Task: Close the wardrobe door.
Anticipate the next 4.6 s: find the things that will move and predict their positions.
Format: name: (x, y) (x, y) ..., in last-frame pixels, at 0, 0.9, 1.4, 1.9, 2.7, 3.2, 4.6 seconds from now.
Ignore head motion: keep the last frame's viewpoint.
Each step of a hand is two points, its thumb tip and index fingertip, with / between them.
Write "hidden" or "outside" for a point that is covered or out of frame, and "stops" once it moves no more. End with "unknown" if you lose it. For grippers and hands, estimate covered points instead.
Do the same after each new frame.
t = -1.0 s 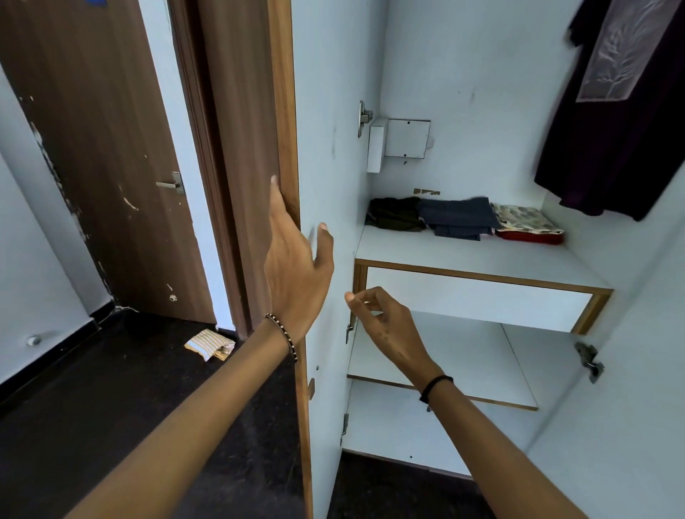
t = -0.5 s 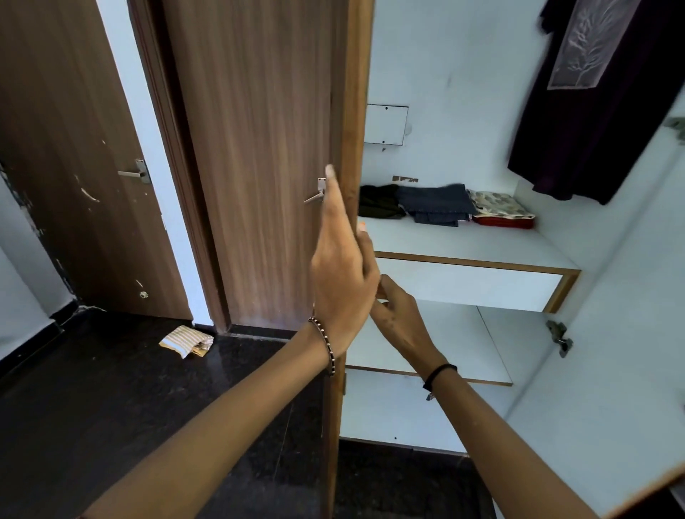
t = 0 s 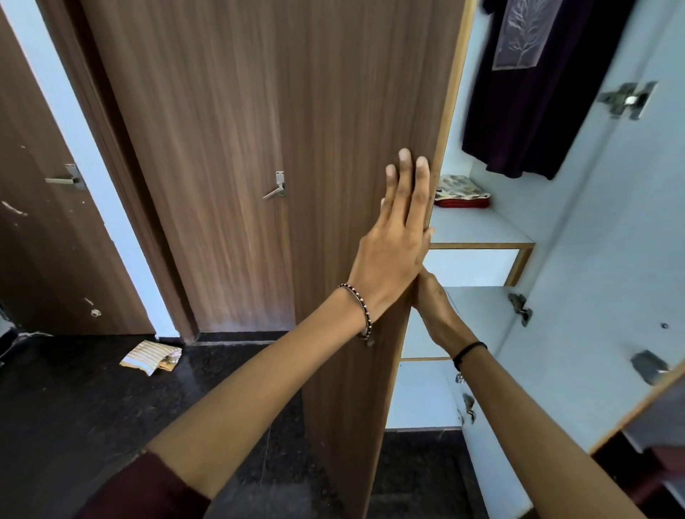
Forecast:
wood-grain wardrobe door with handle: (359, 230) (384, 179) (384, 167) (376, 148) (376, 145) (385, 125) (385, 125)
wood-grain wardrobe door with lock: (599, 284) (599, 284) (599, 284) (599, 284) (599, 284) (599, 284) outside
left hand: (428, 224)/(415, 162) (436, 205)/(465, 151) (434, 202)/(460, 147) (433, 195)/(459, 143) (437, 190)/(455, 140) (467, 205)/(479, 168) outside
right hand: (412, 259)/(387, 271) (446, 212)/(442, 221) (444, 206)/(440, 215) (442, 201)/(436, 207) (438, 199)/(433, 211) (471, 207)/(470, 212) outside

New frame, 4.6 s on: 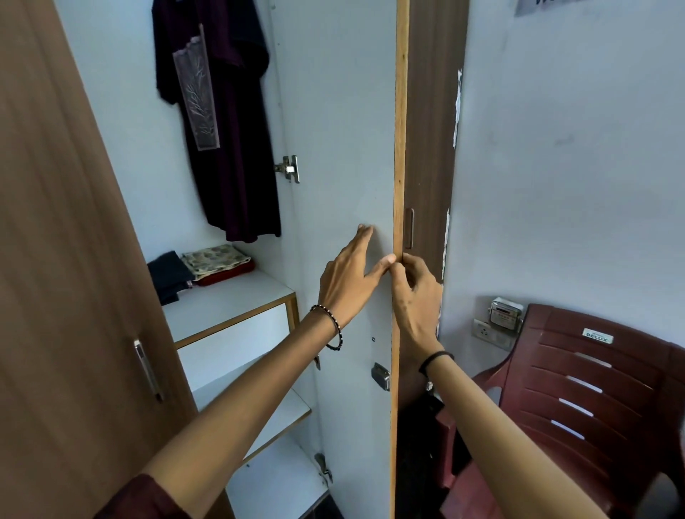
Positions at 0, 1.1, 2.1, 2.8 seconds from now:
wood-grain wardrobe door with lock: (351, 246) (247, 240) (232, 208) (237, 210)
left hand: (391, 254)/(368, 221) (199, 259)/(165, 230) (147, 269)/(128, 217) (141, 264)/(136, 225)
right hand: (396, 262)/(393, 260) (204, 286)/(220, 261) (176, 297)/(174, 265) (179, 294)/(175, 266)

